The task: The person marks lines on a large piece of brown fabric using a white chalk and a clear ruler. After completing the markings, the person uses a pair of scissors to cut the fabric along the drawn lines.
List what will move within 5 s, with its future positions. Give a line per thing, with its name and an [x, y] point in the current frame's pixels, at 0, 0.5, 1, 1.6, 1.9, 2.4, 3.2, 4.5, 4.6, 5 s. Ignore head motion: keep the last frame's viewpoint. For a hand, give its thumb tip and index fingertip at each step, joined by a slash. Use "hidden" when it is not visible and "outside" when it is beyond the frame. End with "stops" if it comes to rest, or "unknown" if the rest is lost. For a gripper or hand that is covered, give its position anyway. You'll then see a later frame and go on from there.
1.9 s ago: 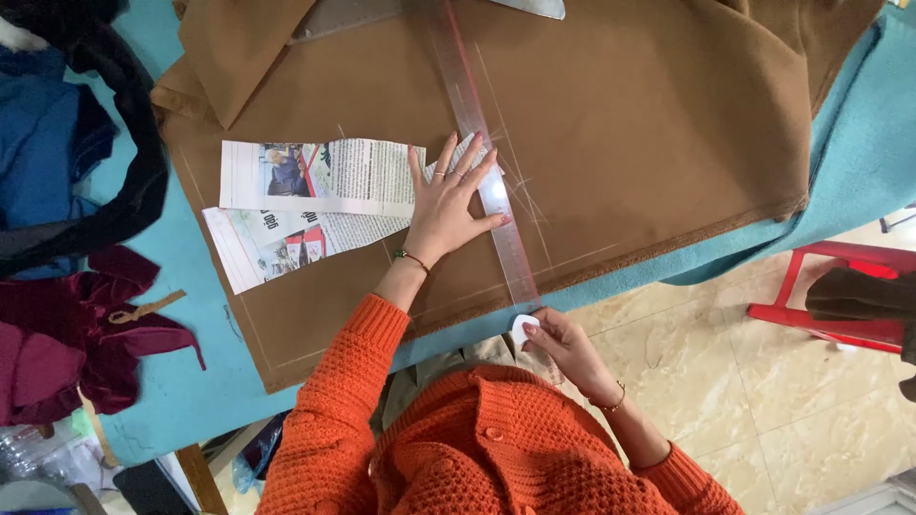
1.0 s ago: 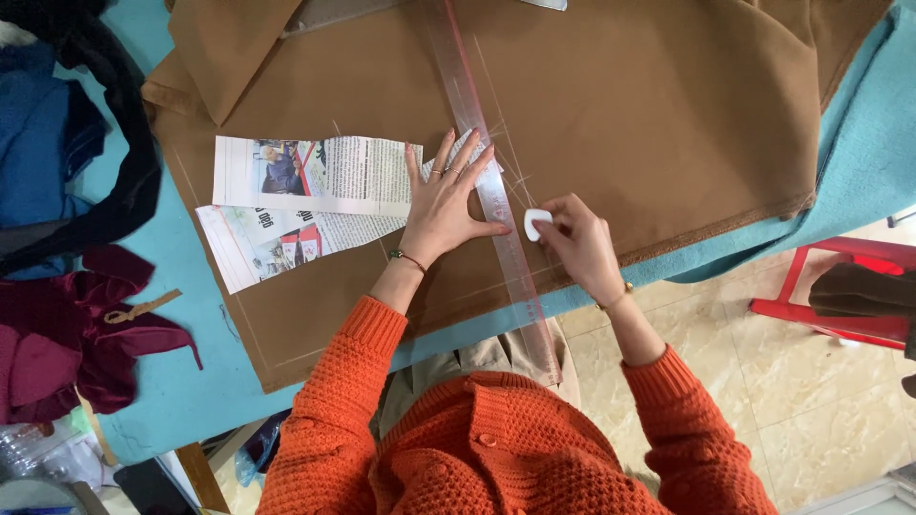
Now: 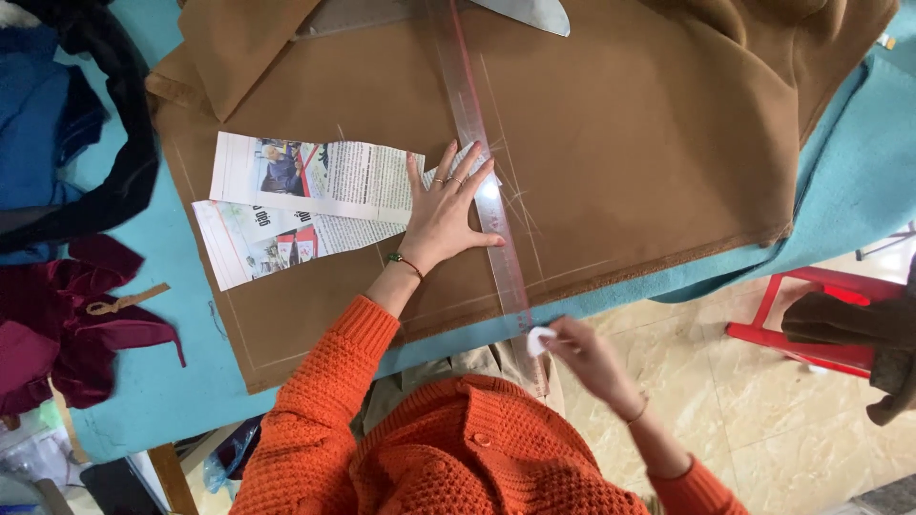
long clear ruler with red edge: [487, 186] [596, 125] [605, 117] stops
white tailor's chalk: [540, 340] [621, 244] [572, 225] [518, 241] [516, 237] [515, 205] [514, 208] [520, 200] [519, 200] [514, 218]
left hand: [504, 244]/[493, 160] [495, 250]/[487, 207] [490, 276]/[489, 241] [495, 276]/[501, 242] [496, 274]/[502, 241] [495, 274]/[499, 243] [494, 273]/[501, 243] [497, 243]/[500, 206] [495, 234]/[501, 198] [494, 231]/[502, 198]
right hand: [545, 346]/[544, 335] [630, 245]/[633, 259] [578, 238]/[581, 227] [515, 249]/[515, 231] [515, 249]/[515, 230] [515, 212]/[520, 196] [512, 216]/[521, 196] [521, 202]/[527, 191] [520, 204]/[523, 192] [515, 225]/[517, 210]

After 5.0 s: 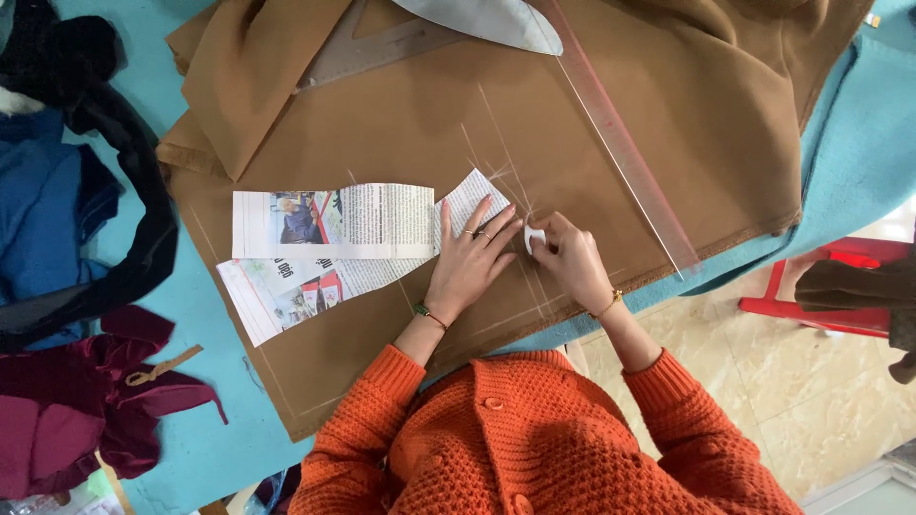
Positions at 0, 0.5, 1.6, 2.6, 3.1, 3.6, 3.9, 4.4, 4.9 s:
long clear ruler with red edge: [613, 132] [613, 132] [652, 155] [520, 285] [524, 278] stops
white tailor's chalk: [534, 237] [620, 257] [734, 283] [589, 389] [569, 312] [559, 314] [562, 318] [534, 259] [607, 356]
newspaper pattern pieces: [339, 249] [339, 249] [296, 246] [286, 237] stops
left hand: [518, 254]/[523, 222] [525, 271]/[528, 231] [456, 222]/[437, 184] [535, 318]/[522, 254] stops
right hand: [536, 245]/[537, 229] [629, 266]/[629, 272] [743, 289]/[738, 299] [589, 392]/[588, 391] [569, 316]/[575, 300] [555, 317]/[567, 316] [559, 322]/[573, 327] [532, 265]/[544, 267] [605, 368]/[602, 351]

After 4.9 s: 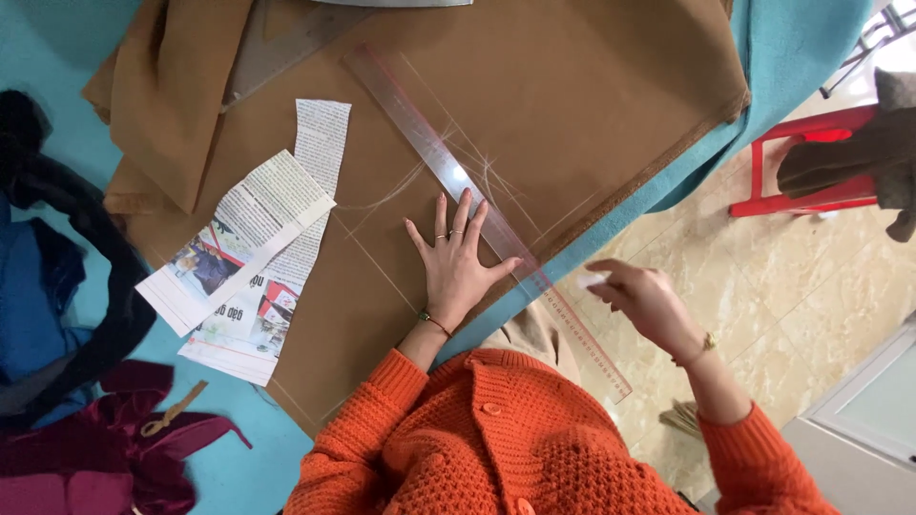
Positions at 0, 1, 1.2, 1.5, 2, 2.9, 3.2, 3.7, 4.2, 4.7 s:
long clear ruler with red edge: [488, 222] [541, 65] [558, 84] stops
white tailor's chalk: [593, 278] [574, 158] [516, 200] [502, 202] [494, 194] [492, 190] [504, 140] [492, 174] [503, 137] [490, 175]
left hand: [517, 261]/[486, 203] [505, 246]/[492, 218] [506, 245]/[492, 213] [501, 244]/[487, 210] [499, 242]/[486, 209] [495, 233]/[485, 199] [495, 233]/[485, 201] [483, 204]/[479, 173] [478, 202]/[479, 173] [473, 195]/[479, 162]
right hand: [594, 290]/[588, 275] [579, 160]/[585, 164] [516, 207]/[518, 190] [504, 210]/[502, 195] [497, 203]/[496, 192] [493, 198]/[496, 188] [506, 141]/[510, 132] [493, 176]/[497, 165] [506, 138]/[514, 126] [492, 174]/[497, 165]

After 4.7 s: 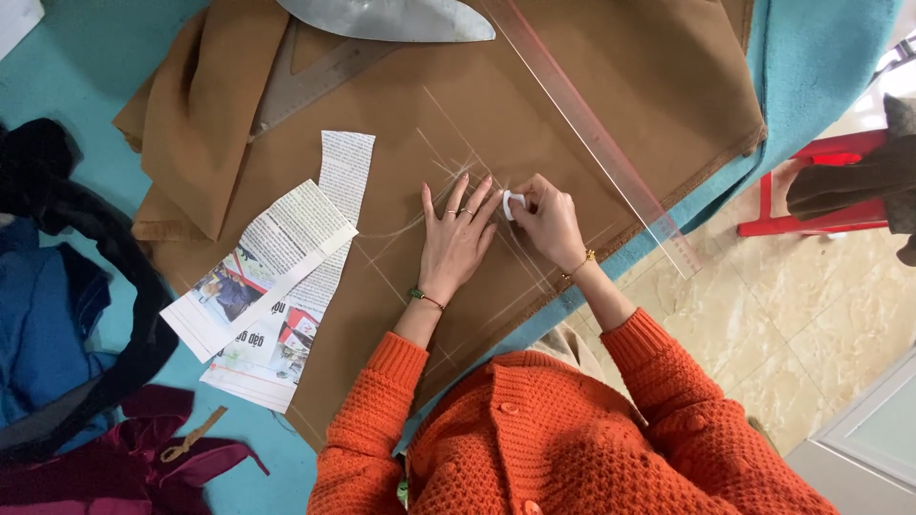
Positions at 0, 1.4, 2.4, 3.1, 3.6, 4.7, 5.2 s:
long clear ruler with red edge: [584, 123] [584, 123] [591, 140] [418, 222] [449, 330] [460, 333] [463, 323]
white tailor's chalk: [511, 205] [568, 276] [670, 242] [642, 206] [596, 181] [523, 303] [516, 308]
left hand: [495, 225]/[502, 193] [487, 226]/[483, 188] [514, 310]/[494, 265] [519, 372]/[501, 331] [498, 370]/[463, 348] [473, 330]/[474, 330] [493, 295]/[513, 294]
right hand: [513, 204]/[518, 195] [569, 274]/[559, 265] [673, 239]/[668, 248] [646, 204]/[660, 224] [600, 179]/[599, 180] [539, 305]/[542, 309] [491, 347]/[491, 348]

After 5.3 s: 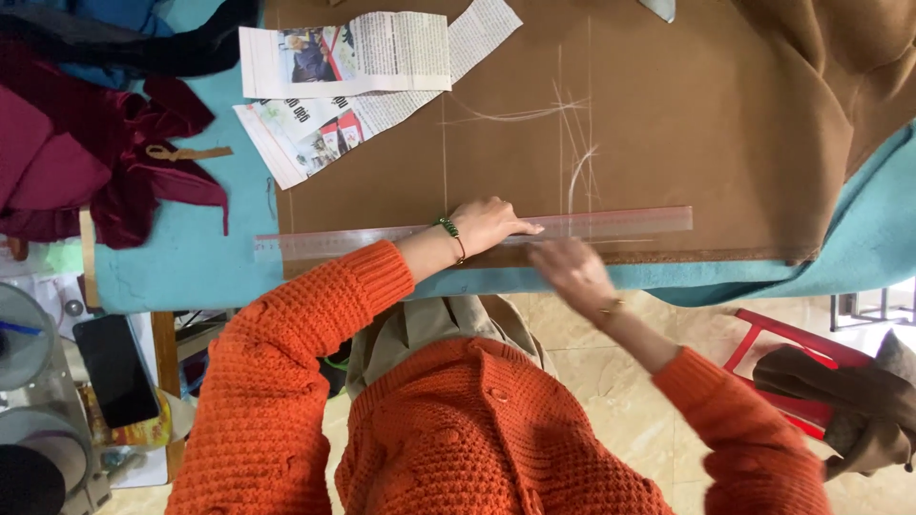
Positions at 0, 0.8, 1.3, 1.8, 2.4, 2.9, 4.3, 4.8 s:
long clear ruler with red edge: [474, 233] [474, 234] [495, 223] [648, 136] [467, 255] [385, 272] [373, 271] [373, 268]
white tailor's chalk: [531, 246] [553, 239] [538, 237] [670, 296] [539, 281] [581, 224] [489, 244] [380, 257]
newspaper pattern pieces: [352, 84] [352, 84] [352, 84] [353, 66] [316, 43] stops
left hand: [513, 223]/[532, 238] [405, 251]/[401, 233] [392, 229]/[368, 195] [347, 99]/[373, 81] [383, 265]/[387, 219] [320, 288]/[313, 277] [299, 275]/[295, 268] [299, 272]/[296, 268]
right hand: [544, 256]/[537, 256] [548, 241]/[558, 240] [537, 241]/[547, 235] [674, 297]/[670, 306] [534, 284]/[542, 280] [574, 225]/[580, 222] [491, 245]/[498, 248] [384, 258]/[385, 261]

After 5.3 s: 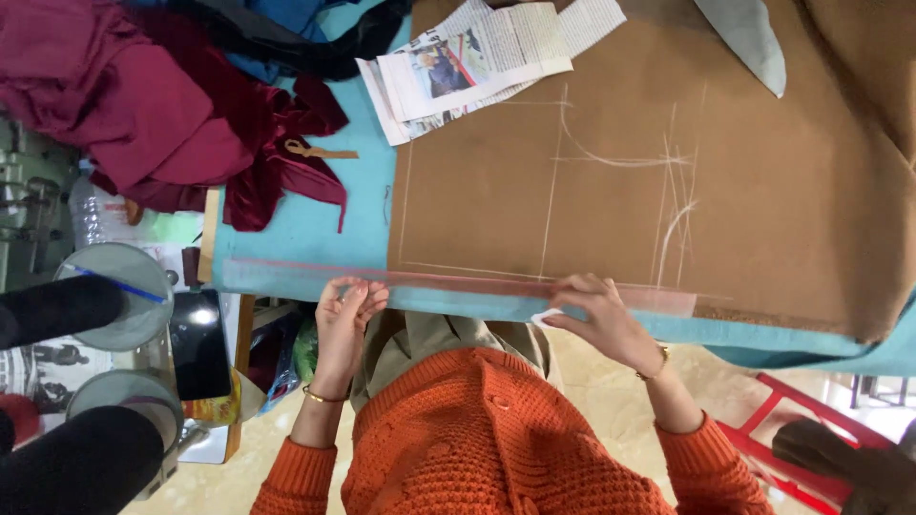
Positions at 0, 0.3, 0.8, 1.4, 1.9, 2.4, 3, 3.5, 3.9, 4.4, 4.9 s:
long clear ruler with red edge: [461, 289] [326, 240] [273, 295] [219, 307] [426, 323] [393, 343] [391, 342] [390, 340] [453, 368] [462, 387] [464, 394]
white tailor's chalk: [547, 318] [513, 301] [551, 62] [557, 38] [792, 55] [693, 116] [667, 124] [660, 129] [609, 145] [539, 184] [524, 193]
newspaper pattern pieces: [475, 69] [475, 69] [478, 51] [494, 65] [737, 35] [735, 48] stops
left hand: [363, 286]/[358, 283] [419, 270]/[421, 257] [355, 312]/[369, 297] [196, 313]/[214, 288] [433, 350]/[417, 324] [396, 321]/[385, 295] [394, 315]/[382, 293] [395, 315]/[385, 294] [466, 367]/[460, 346] [478, 388]/[469, 374] [478, 401]/[471, 387]
right hand: [545, 321]/[554, 317] [511, 308]/[511, 300] [556, 60]/[557, 70] [559, 37]/[562, 41] [800, 51]/[793, 59] [702, 117]/[706, 118] [675, 123]/[679, 126] [664, 125]/[665, 128] [612, 145]/[618, 143] [540, 187]/[539, 179] [524, 195]/[525, 187]

